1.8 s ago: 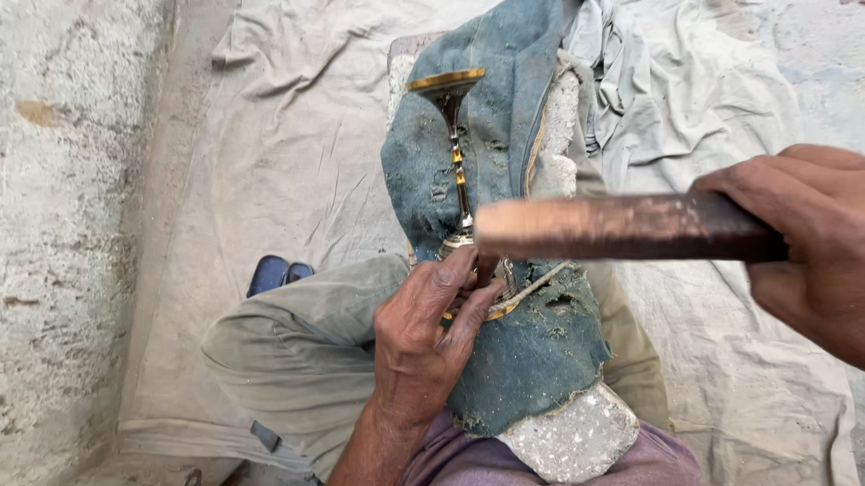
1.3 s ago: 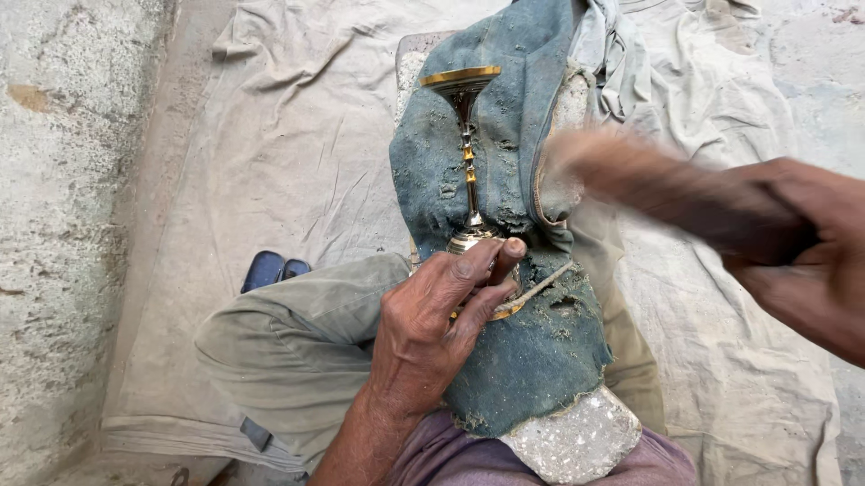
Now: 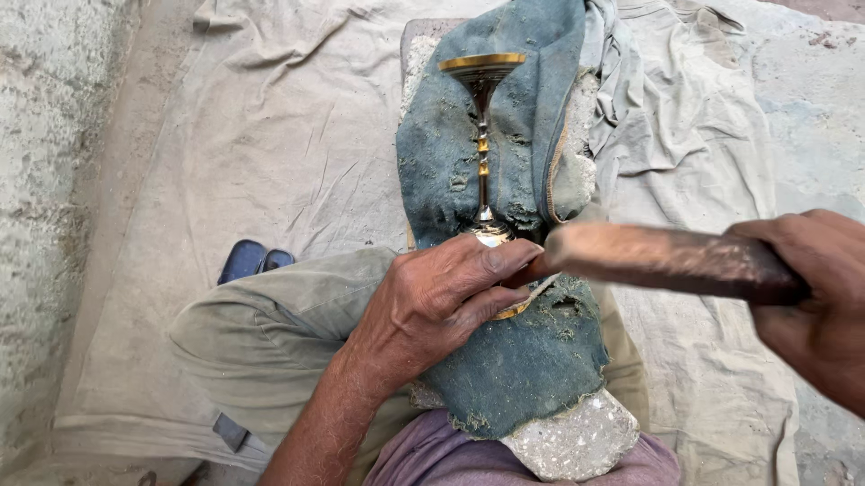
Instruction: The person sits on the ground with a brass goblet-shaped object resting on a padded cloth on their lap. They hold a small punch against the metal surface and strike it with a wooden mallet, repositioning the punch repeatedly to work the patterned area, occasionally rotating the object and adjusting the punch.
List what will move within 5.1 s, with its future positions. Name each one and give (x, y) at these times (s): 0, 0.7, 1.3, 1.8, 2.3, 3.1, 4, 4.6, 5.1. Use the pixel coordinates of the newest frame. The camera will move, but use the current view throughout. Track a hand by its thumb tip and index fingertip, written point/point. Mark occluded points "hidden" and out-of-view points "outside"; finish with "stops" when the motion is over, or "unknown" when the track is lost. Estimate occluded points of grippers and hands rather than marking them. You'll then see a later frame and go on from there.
dark wooden mallet stick: (679, 262) (674, 270) (695, 283) (763, 129) (755, 72) (627, 165) (747, 83) (864, 135) (678, 182)
small metal punch: (530, 271) (541, 276) (441, 199) (475, 205) (498, 203) (513, 208) (519, 208) (515, 194) (516, 202)
left hand: (517, 298)/(533, 247) (517, 307)/(543, 255) (464, 235)/(443, 170) (492, 244)/(481, 185) (507, 251)/(498, 180) (515, 255)/(509, 186) (516, 256)/(513, 188) (519, 242)/(511, 184) (519, 247)/(511, 180)
right hand: (742, 286)/(746, 250) (735, 298)/(746, 260) (660, 317)/(666, 288) (696, 256)/(720, 201) (719, 209)/(700, 147) (699, 194)/(683, 117) (701, 234)/(707, 160) (736, 231)/(769, 165) (727, 228)/(715, 144)

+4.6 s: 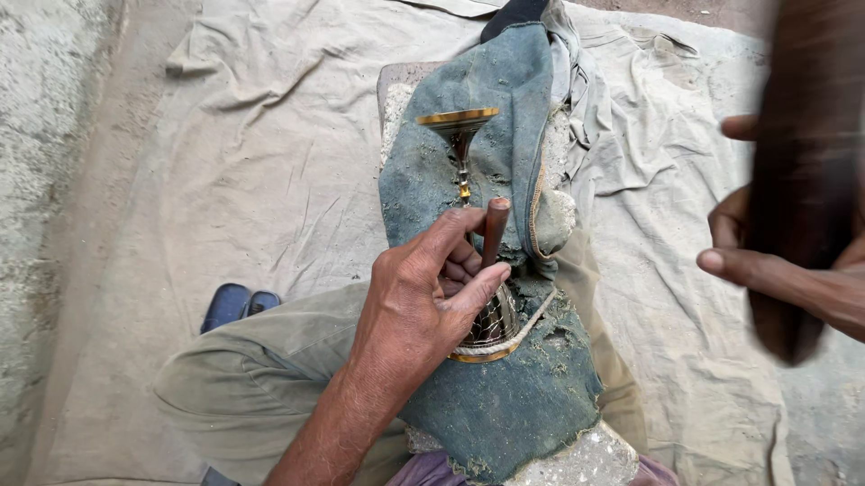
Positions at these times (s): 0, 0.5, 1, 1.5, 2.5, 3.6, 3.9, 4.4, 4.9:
dark wooden mallet stick: (808, 162) (646, 210) (669, 217) (490, 226) (593, 221) (705, 155) (744, 153) (686, 226) (664, 227)
small metal punch: (493, 232) (495, 241) (503, 243) (451, 335) (439, 332) (482, 276) (487, 282) (494, 281) (485, 289)
engraved brass goblet: (468, 223) (468, 223) (468, 223) (466, 247) (484, 230) stops
left hand: (502, 279)/(489, 223) (501, 284)/(489, 220) (507, 285)/(497, 220) (452, 354)/(455, 315) (447, 350)/(439, 314) (495, 315)/(484, 253) (498, 319)/(490, 264) (501, 317)/(496, 259) (496, 316)/(488, 267)
right hand: (704, 253)/(728, 191) (696, 251)/(677, 174) (688, 280)/(686, 229) (506, 330)/(527, 278) (550, 291)/(566, 262) (755, 234)/(731, 184) (754, 245)/(737, 206) (762, 247)/(740, 195) (758, 252)/(732, 198)

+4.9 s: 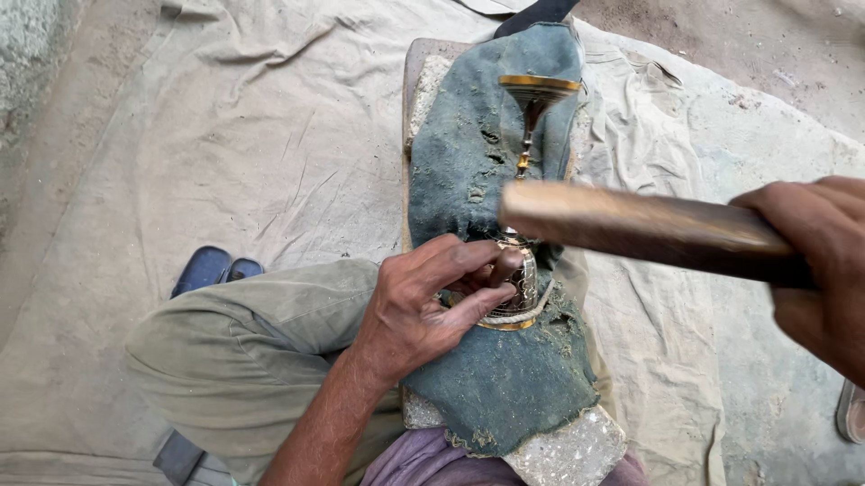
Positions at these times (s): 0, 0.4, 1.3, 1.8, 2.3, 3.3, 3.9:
dark wooden mallet stick: (660, 232) (667, 214) (622, 226) (638, 204) (627, 229) (642, 243) (674, 175)
small metal punch: (503, 269) (484, 255) (496, 272) (502, 267) stops
right hand: (741, 262)/(725, 210) (707, 292)/(707, 250) (745, 255)/(698, 219) (763, 261)/(711, 220) (721, 255)/(705, 207) (719, 252)/(703, 218) (706, 242)/(715, 204)

